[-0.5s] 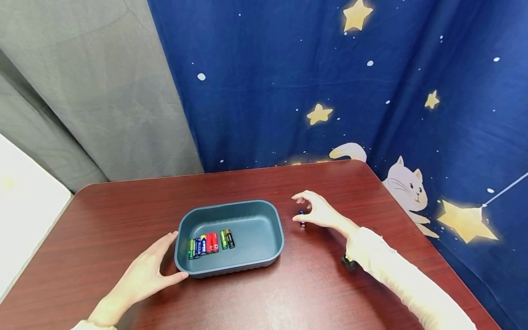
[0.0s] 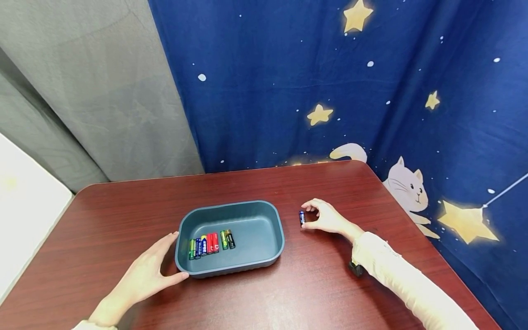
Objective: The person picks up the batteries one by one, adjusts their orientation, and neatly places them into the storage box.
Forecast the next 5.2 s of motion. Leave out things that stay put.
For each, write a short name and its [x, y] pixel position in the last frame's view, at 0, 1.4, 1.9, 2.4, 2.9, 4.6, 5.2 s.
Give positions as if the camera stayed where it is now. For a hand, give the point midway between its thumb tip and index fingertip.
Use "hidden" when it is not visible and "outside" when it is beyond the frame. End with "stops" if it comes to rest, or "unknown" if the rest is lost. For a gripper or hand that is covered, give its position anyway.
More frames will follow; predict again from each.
blue and white battery: [302, 218] [301, 218] [296, 202] [278, 201] [247, 212] [231, 238] [232, 239]
right hand: [298, 218] [297, 220] [292, 204] [273, 203] [243, 214] [225, 242] [230, 231]

